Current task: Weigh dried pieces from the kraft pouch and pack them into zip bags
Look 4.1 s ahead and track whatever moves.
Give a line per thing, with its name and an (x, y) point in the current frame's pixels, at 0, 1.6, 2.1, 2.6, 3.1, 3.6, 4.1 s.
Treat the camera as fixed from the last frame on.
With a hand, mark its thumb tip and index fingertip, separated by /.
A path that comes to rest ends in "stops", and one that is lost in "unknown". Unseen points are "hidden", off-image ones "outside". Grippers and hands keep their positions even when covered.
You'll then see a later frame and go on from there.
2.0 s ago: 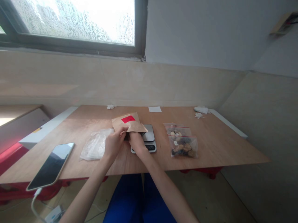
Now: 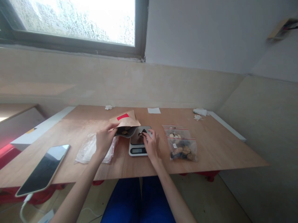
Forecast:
left hand: (116, 128)/(119, 124) (121, 133)/(123, 130) (123, 134)/(126, 130) (122, 132)/(124, 128) (121, 131)/(124, 128) (121, 131)/(124, 127) (120, 129)/(123, 125)
right hand: (145, 136)/(143, 133) (123, 135)/(119, 133) unknown

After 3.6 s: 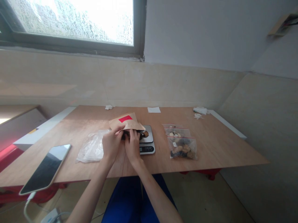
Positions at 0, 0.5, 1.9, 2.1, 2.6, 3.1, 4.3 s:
curled dark-rimmed dried piece: hidden hidden (151, 132) (151, 128) (154, 131) (151, 137) (150, 138)
left hand: (121, 130)/(124, 126) (120, 129)/(123, 125) (117, 127)/(119, 124) stops
right hand: (127, 134)/(124, 127) (134, 133)/(131, 131) (154, 129)/(154, 129) (149, 127)/(149, 128) (157, 128)/(153, 129) (155, 134)/(155, 132) (134, 166)/(129, 165)

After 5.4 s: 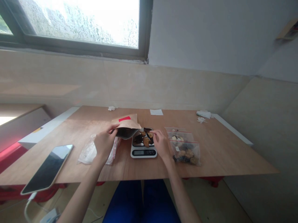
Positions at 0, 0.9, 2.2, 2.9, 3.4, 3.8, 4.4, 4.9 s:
kraft paper pouch with red label: (126, 125) (127, 125) (128, 124) (129, 126) (123, 115) (124, 109) stops
curled dark-rimmed dried piece: (152, 141) hidden hidden hidden (152, 142) (162, 139) (152, 140) (153, 142)
flat dark dried piece: (149, 134) hidden hidden hidden hidden (160, 147) stops
left hand: (116, 128)/(118, 125) (120, 130)/(122, 127) (124, 131)/(126, 127) (122, 130)/(124, 126) (108, 110)/(101, 105) (117, 123)/(110, 117) (117, 134)/(116, 130) (116, 145)/(113, 141)
right hand: (155, 134)/(149, 133) (133, 140)/(122, 138) (127, 138)/(123, 137) (143, 138)/(140, 139) (158, 139)/(154, 139) (166, 139)/(163, 137) (154, 136)/(155, 135) (161, 148)/(158, 145)

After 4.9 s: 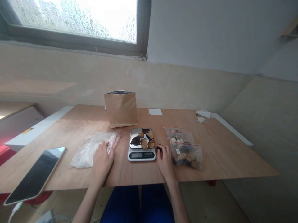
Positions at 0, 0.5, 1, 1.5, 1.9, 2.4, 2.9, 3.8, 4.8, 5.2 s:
clear zip bag with red seal: (101, 147) (101, 147) (101, 147) (101, 147) (101, 147) (102, 147) (106, 143) (118, 151) (124, 149) (124, 151)
curled dark-rimmed dried piece: (151, 144) (151, 144) (151, 144) (151, 144) (151, 144) (151, 144) (151, 144) (151, 144) (151, 143) (130, 147)
flat dark dried piece: (159, 149) (159, 147) (159, 149) (158, 147) (145, 132) (132, 132) stops
left hand: (112, 148)/(110, 143) (112, 148)/(110, 143) (113, 148)/(109, 143) (113, 148)/(110, 145) (113, 148)/(110, 146) (112, 148)/(111, 147) (107, 154)/(108, 149) (102, 153)/(102, 158) (120, 146)/(120, 152) (123, 146)/(124, 149)
right hand: (160, 150)/(157, 147) (159, 151)/(156, 149) (158, 151)/(157, 143) (159, 152)/(155, 149) (149, 137)/(145, 135) (138, 135)/(134, 136) (118, 165)/(115, 156) (136, 156)/(134, 160) (154, 143)/(151, 141) (133, 144)/(133, 145)

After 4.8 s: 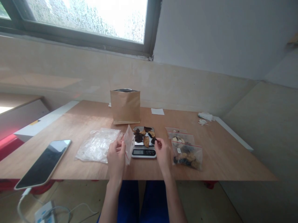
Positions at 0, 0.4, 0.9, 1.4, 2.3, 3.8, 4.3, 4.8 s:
clear zip bag with red seal: (128, 144) (129, 147) (126, 146) (125, 146) (127, 139) (121, 143) (123, 145) (124, 138)
large dark dried piece: (139, 138) (139, 138) (139, 138) (139, 138) (139, 138) (137, 138) (132, 134) hidden
tan oval dried piece: (146, 141) (146, 141) (145, 141) (147, 142) (130, 154) (122, 149) (123, 151) hidden
curled dark-rimmed dried piece: (154, 141) (133, 143) (127, 151) (126, 152) hidden (121, 152) (123, 154) hidden
left hand: (124, 142)/(124, 147) (127, 141)/(127, 145) (123, 142)/(122, 149) (122, 142)/(121, 148) (124, 145)/(124, 147) (116, 142)/(115, 143) (119, 143)/(119, 141) (123, 144)/(125, 140)
right hand: (156, 141)/(154, 139) (136, 140)/(136, 142) (144, 141)/(140, 136) (150, 142)/(145, 140) (131, 150)/(125, 145) (140, 139)/(141, 137) (137, 137)/(138, 137) (128, 140)/(125, 140)

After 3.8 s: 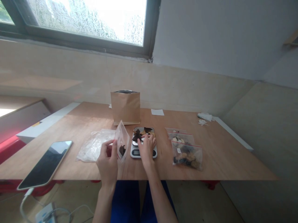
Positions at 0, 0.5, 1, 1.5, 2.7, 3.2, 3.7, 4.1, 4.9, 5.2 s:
clear zip bag with red seal: (122, 144) (124, 145) (124, 139) (126, 143) (124, 147) (124, 149) (125, 150) (126, 149) stops
large dark dried piece: (137, 138) (132, 134) hidden hidden (124, 146) hidden hidden hidden hidden hidden
flat dark dried piece: (137, 132) (137, 132) (137, 132) (137, 132) (136, 136) (132, 139) (126, 147) (127, 148) hidden hidden
small tan dried piece: (143, 133) (143, 133) (143, 133) (143, 133) (131, 133) (126, 146) (125, 143) (126, 144) hidden hidden
dark and tan dried pieces: (150, 132) (150, 132) (150, 132) (150, 132) (150, 132) (150, 132) (148, 132) (147, 132) (131, 146) (130, 147)
left hand: (117, 143)/(116, 144) (120, 144)/(120, 141) (124, 144)/(125, 141) (124, 145)/(125, 140) (119, 144)/(120, 140) (120, 144)/(122, 141) (120, 143)/(121, 140) (121, 144)/(122, 142) stops
right hand: (140, 139)/(141, 138) (138, 137)/(138, 138) (128, 140)/(125, 141) (126, 141)/(121, 143) (133, 135)/(132, 137) (128, 140)/(130, 132) (139, 130)/(134, 126) (147, 133)/(145, 130) (132, 133)/(130, 133) (136, 130)/(130, 134)

